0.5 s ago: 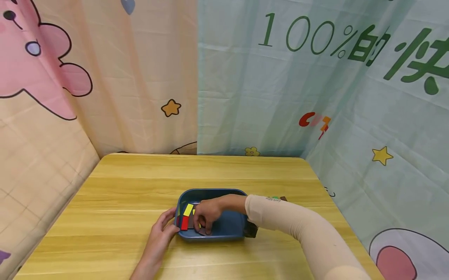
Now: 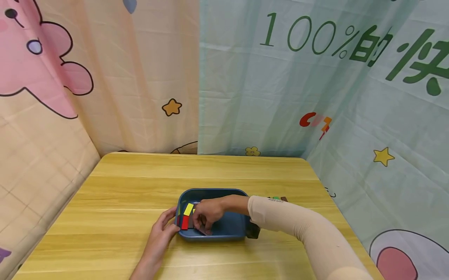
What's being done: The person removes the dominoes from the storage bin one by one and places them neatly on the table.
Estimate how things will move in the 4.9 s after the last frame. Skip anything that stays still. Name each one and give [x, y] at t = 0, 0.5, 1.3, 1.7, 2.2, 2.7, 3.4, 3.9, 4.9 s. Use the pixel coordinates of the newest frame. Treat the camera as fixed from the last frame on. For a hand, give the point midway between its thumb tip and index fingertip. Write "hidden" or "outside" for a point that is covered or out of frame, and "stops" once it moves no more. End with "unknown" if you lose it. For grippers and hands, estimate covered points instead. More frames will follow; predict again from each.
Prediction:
brown domino: [202, 230] [206, 224] [211, 213] [221, 207] [232, 202] [246, 201] [262, 212] [265, 220] [267, 220]
right hand: [201, 233] [196, 228] [203, 211] [213, 205] [224, 198] [240, 196] [259, 209] [261, 217] [263, 216]

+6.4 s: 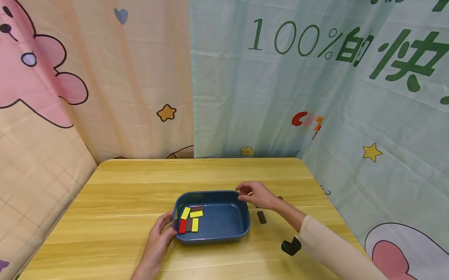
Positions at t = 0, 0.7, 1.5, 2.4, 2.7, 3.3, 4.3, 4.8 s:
brown domino: [196, 208] [196, 208] [196, 208] [194, 210] [195, 211] [195, 212] [208, 201] [222, 195]
right hand: [236, 196] [214, 196] [197, 205] [192, 211] [193, 213] [194, 214] [205, 202] [219, 195]

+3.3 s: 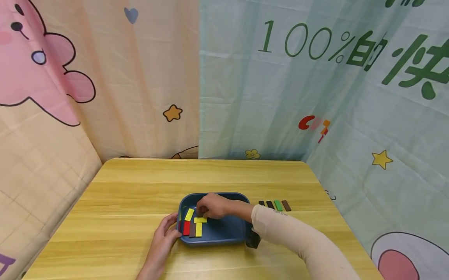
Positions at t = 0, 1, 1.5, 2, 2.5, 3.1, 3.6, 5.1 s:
brown domino: [200, 214] [213, 204] [228, 198] [241, 196] [259, 201] [274, 213] [277, 220] [277, 221]
right hand: [199, 216] [210, 204] [225, 198] [238, 196] [257, 201] [273, 215] [276, 221] [263, 206]

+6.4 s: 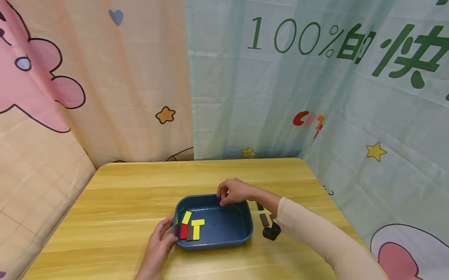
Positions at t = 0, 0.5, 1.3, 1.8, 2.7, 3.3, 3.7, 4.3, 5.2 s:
yellow domino: [198, 222] [198, 222] [196, 222] [196, 221] [201, 209] [211, 204] [224, 198] [243, 199] [270, 214]
right hand: [218, 203] [199, 211] [193, 226] [194, 225] [197, 210] [207, 204] [221, 199] [241, 199] [268, 213]

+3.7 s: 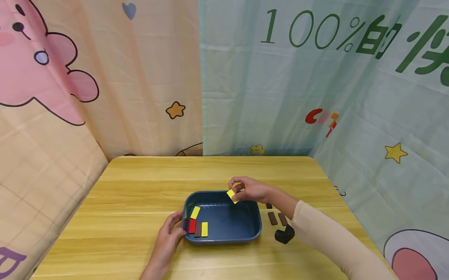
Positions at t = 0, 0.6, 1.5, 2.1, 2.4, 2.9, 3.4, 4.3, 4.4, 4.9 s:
yellow domino: [232, 196] [252, 198] [279, 214] [293, 215] [293, 218] stops
right hand: [229, 196] [249, 198] [277, 213] [291, 215] [291, 217] [290, 220] [290, 218] [271, 200] [266, 198] [240, 195]

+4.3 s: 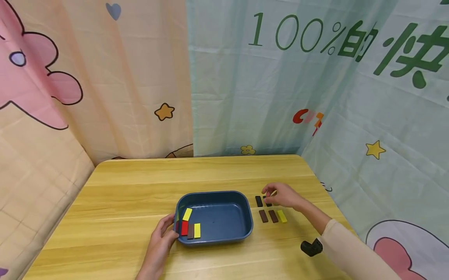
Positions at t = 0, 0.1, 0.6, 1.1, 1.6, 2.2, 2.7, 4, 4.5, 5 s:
yellow domino: [197, 230] [197, 230] [197, 230] [197, 230] [197, 230] [197, 230] [198, 227] [208, 210] [216, 202] [229, 195]
right hand: [262, 199] [257, 197] [232, 196] [208, 201] [198, 212] [196, 229] [196, 227] [210, 212] [218, 204] [231, 198]

